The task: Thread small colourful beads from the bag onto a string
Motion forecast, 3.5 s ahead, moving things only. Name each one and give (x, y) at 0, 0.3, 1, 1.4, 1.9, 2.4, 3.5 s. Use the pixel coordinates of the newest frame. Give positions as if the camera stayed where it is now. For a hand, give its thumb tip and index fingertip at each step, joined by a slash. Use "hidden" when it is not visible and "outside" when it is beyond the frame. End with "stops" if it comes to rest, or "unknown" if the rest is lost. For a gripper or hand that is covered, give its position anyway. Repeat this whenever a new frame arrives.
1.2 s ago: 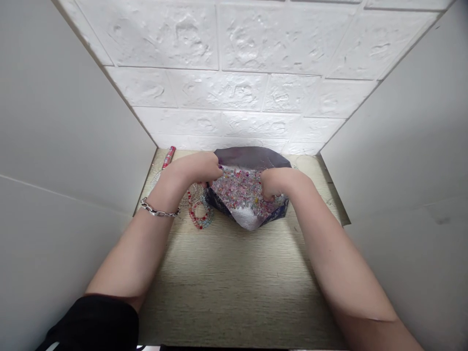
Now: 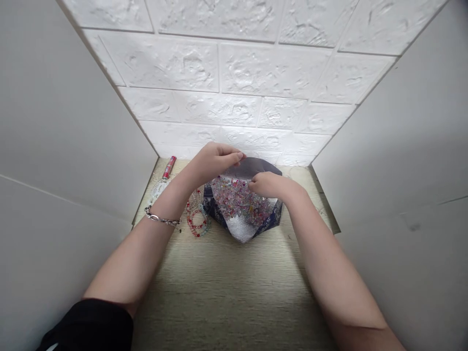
thin clear beading string: (290, 173) (287, 199) (260, 178) (258, 175) (258, 176) (255, 178) (257, 172)
small bead: (244, 156) (246, 162) (253, 178) (252, 175) (252, 175) (252, 177) hidden
left hand: (242, 156)/(243, 162) (229, 139)/(237, 146) (251, 179)/(253, 186) (251, 176)/(251, 185) (250, 177)/(251, 185) (250, 178)/(253, 184) (240, 177)/(241, 183)
right hand: (252, 186)/(253, 192) (258, 182)/(259, 188) (265, 181)/(261, 181) (266, 176)/(262, 178) (269, 178)/(267, 184) (264, 180)/(258, 185) (287, 160)/(289, 167)

